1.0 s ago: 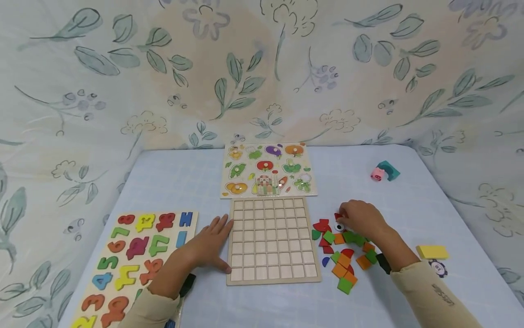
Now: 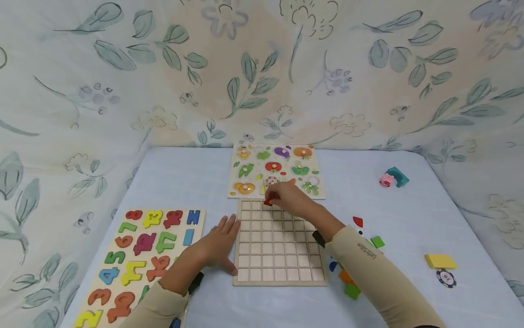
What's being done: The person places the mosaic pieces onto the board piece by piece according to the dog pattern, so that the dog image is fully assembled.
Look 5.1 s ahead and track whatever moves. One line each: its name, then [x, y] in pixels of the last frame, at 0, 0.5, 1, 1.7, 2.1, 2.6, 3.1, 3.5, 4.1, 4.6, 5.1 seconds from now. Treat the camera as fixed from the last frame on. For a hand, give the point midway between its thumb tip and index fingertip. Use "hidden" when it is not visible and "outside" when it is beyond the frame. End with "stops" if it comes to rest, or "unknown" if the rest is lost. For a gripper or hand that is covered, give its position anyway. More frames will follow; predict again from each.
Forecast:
red quarter-circle tile: [268, 202] [257, 205] stops
orange square tile: hidden hidden hidden [349, 240] [350, 238] [307, 208] [270, 204] stops
right hand: [271, 202] [256, 206] [271, 207] [350, 243] [347, 244] [309, 211] [271, 202] [270, 204] [295, 202] [365, 222] [360, 220]

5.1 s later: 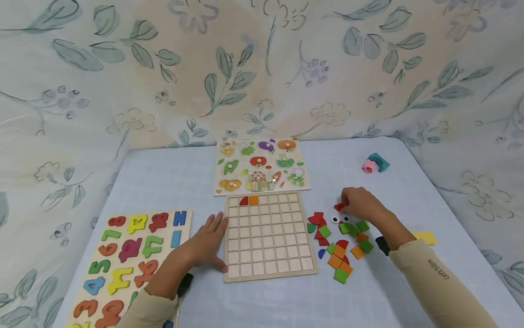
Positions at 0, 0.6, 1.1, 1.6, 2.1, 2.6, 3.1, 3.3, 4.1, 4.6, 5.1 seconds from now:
red quarter-circle tile: [339, 207] [293, 193] [263, 198] stops
red quarter-circle tile: [313, 220] [313, 220] [313, 220] [313, 220] [313, 220] [313, 220] [313, 219] [301, 210] [234, 207] [232, 211] [234, 213]
right hand: [343, 209] [293, 194] [262, 197] [261, 198] [261, 201] [308, 211] [314, 222] [301, 213] [233, 209] [230, 213] [234, 216]

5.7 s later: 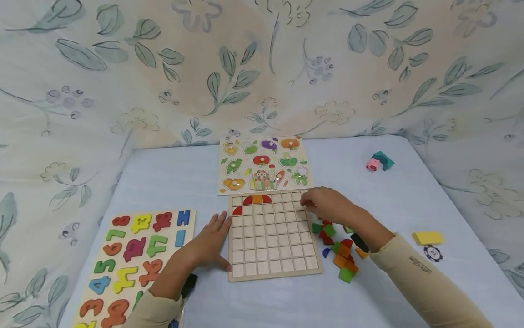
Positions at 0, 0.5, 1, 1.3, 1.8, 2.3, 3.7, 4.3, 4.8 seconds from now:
green square tile: [329, 231] [329, 231] [329, 231] [331, 233] [286, 217] [237, 220] stops
red quarter-circle tile: [322, 214] [322, 214] [322, 214] [322, 214] [322, 214] [322, 214] [321, 211] [238, 230] [237, 231]
right hand: [303, 210] [330, 235] [328, 232] [332, 238] [287, 221] [238, 219] [317, 213] [237, 233] [236, 233]

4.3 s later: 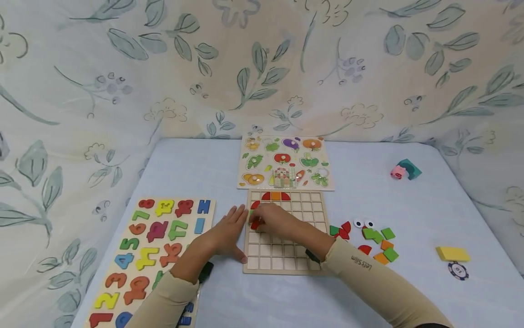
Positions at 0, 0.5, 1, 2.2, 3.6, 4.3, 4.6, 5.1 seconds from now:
white round eye tile: [359, 223] [359, 223] [359, 223] [361, 222] [266, 204] stops
right hand: [254, 227] [253, 226] [253, 228] [358, 225] [264, 207] [338, 211] [371, 223] [366, 219]

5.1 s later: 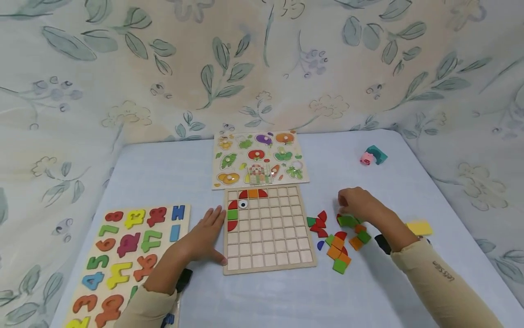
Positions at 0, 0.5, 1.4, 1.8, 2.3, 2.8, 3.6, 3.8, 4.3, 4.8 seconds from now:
white round eye tile: [343, 204] [266, 202] stops
red triangle tile: [315, 228] [315, 228] [315, 228] [315, 228] [317, 224] [260, 204] [255, 204] stops
right hand: [338, 209] [269, 201] [274, 199] [311, 225] [317, 232] [262, 206] [254, 203] [268, 198] [323, 218] [322, 218]

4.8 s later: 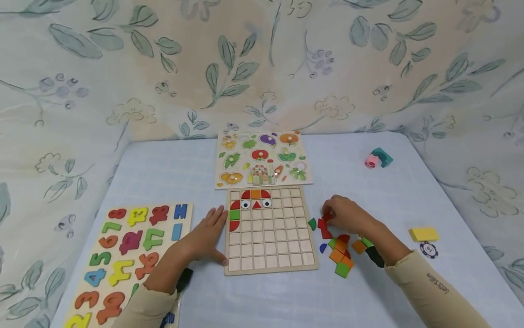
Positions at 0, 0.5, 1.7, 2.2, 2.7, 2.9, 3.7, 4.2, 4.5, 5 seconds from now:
red quarter-circle tile: [327, 217] [275, 210] [267, 214] stops
red quarter-circle tile: [322, 224] hidden [322, 222] [308, 216] [269, 224] stops
red triangle tile: [326, 234] [326, 234] [326, 234] [326, 234] hidden hidden hidden [327, 230] [325, 228] [265, 209]
right hand: [325, 220] [276, 211] [318, 221] [307, 215] [270, 226] [271, 227] [274, 223] [325, 236] [324, 234] [266, 213]

